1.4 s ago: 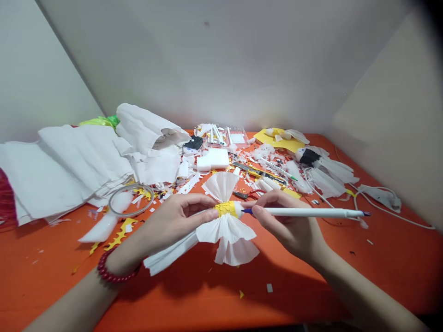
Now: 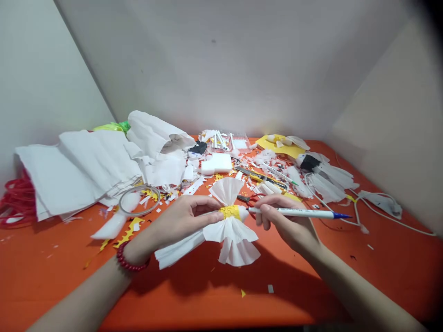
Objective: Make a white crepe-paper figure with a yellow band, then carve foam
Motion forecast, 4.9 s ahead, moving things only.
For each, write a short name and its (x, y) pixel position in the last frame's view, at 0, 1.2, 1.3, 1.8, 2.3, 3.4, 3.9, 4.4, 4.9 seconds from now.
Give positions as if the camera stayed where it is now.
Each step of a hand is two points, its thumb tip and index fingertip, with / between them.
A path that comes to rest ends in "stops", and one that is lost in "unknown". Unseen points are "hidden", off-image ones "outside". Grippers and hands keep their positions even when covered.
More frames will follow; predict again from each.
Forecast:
white crepe-paper figure with yellow band: (227, 221) (225, 217) (225, 216) (214, 201) (208, 194) (219, 207) (220, 209) (224, 213) (223, 213)
white marker with blue tip: (299, 213) (295, 215) (296, 214) (285, 181) hidden hidden hidden hidden hidden
left hand: (224, 217)/(228, 215) (224, 214)/(227, 213) (224, 214)/(226, 213) (214, 200)/(212, 198) (208, 191)/(208, 191) (218, 207)/(218, 204) (220, 208)/(220, 204) (223, 212)/(224, 206) (222, 210)/(222, 206)
right hand: (262, 209)/(256, 209) (261, 207)/(258, 214) (261, 205)/(258, 212) (267, 188)/(279, 201) (264, 163)/(266, 160) (271, 175)/(275, 170) (271, 177)/(274, 171) (271, 169)/(274, 169) (272, 173)/(281, 154)

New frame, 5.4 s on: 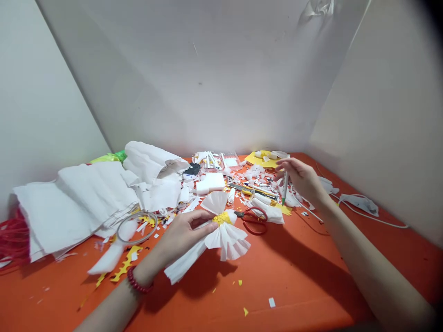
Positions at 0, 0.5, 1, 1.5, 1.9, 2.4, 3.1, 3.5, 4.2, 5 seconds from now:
white marker with green tip: (285, 186) (280, 196) (277, 210) (277, 212) stops
right hand: (286, 164)/(276, 164) (254, 202)/(250, 206) (247, 219)/(248, 222) stops

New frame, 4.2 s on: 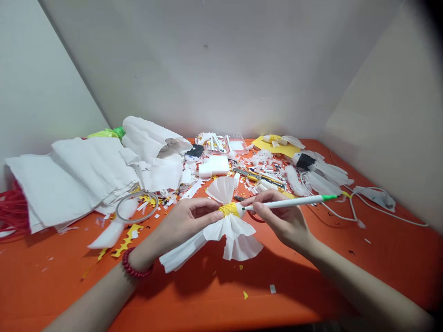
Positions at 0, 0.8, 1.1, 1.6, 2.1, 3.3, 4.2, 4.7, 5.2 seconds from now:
white marker with green tip: (292, 202) (292, 203) (293, 207) (296, 206) (300, 190) (299, 201) stops
left hand: (223, 215)/(226, 213) (224, 215)/(227, 214) (224, 216)/(228, 214) (223, 215)/(227, 212) (220, 210)/(222, 209) (214, 222)/(224, 218) stops
right hand: (256, 207)/(255, 210) (255, 208)/(253, 210) (255, 210)/(253, 213) (259, 207)/(259, 210) (270, 189)/(265, 185) (259, 203)/(259, 207) stops

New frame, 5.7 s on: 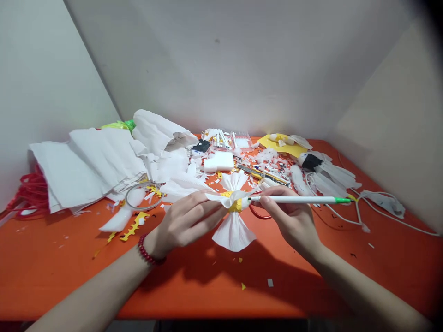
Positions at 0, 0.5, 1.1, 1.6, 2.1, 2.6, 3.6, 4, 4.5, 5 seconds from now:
white crepe-paper figure with yellow band: (233, 206) (233, 205) (233, 205) (233, 205) (233, 206) (233, 207) (212, 199) (216, 207) (222, 212) (223, 214)
white marker with green tip: (301, 199) (300, 200) (301, 199) (300, 201) (300, 201) (298, 198) (278, 172) (295, 170) (285, 192) (285, 199)
left hand: (217, 212)/(225, 212) (216, 212)/(223, 212) (217, 212)/(223, 212) (217, 212)/(223, 214) (216, 212)/(223, 212) (218, 212)/(227, 213) (212, 197)/(216, 191) (214, 204)/(217, 198) (223, 211)/(227, 204) (225, 211)/(226, 207)
right hand: (262, 200)/(261, 202) (262, 200)/(260, 201) (262, 201)/(261, 202) (262, 201)/(259, 201) (262, 201)/(259, 203) (261, 200)/(260, 204) (277, 185)/(286, 195) (275, 179)/(277, 183) (256, 198)/(253, 199) (251, 204)/(251, 205)

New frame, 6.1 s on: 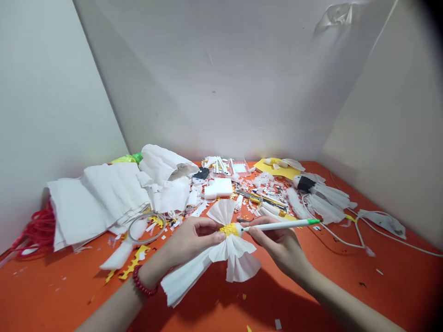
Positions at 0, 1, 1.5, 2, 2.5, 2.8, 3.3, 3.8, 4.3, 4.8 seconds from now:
white crepe-paper figure with yellow band: (226, 239) (227, 239) (228, 240) (228, 237) (236, 236) stops
white marker with green tip: (282, 225) (286, 226) (286, 228) (292, 216) (292, 223) stops
left hand: (227, 236)/(228, 235) (227, 237)/(229, 234) (227, 238)/(230, 235) (224, 237)/(228, 227) (221, 241)/(230, 241) (219, 241)/(229, 241) (219, 240)/(229, 244) (218, 241)/(228, 246) (217, 241)/(227, 246) (218, 242)/(226, 249)
right hand: (252, 230)/(249, 232) (254, 231)/(251, 231) (254, 232)/(252, 230) (264, 218)/(260, 218) (260, 227)/(259, 230) stops

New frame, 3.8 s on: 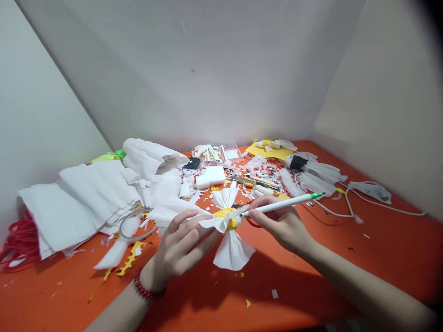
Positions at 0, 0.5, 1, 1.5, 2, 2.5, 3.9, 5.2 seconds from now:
white crepe-paper figure with yellow band: (228, 221) (228, 221) (228, 221) (228, 221) (228, 221) (225, 213) (241, 195) (238, 195)
white marker with green tip: (282, 204) (283, 204) (284, 204) (285, 204) (284, 205) (278, 183) hidden hidden
left hand: (209, 229)/(220, 234) (208, 230)/(219, 233) (209, 231)/(218, 237) (209, 230)/(219, 235) (209, 230)/(219, 237) (211, 224)/(222, 215) (229, 177)/(228, 183) (208, 192)/(206, 202)
right hand: (250, 213)/(249, 215) (251, 212)/(250, 213) (251, 212)/(250, 213) (251, 213)/(250, 214) (251, 214)/(249, 215) (259, 196)/(262, 210) (256, 196)/(253, 193) (253, 198)/(252, 195)

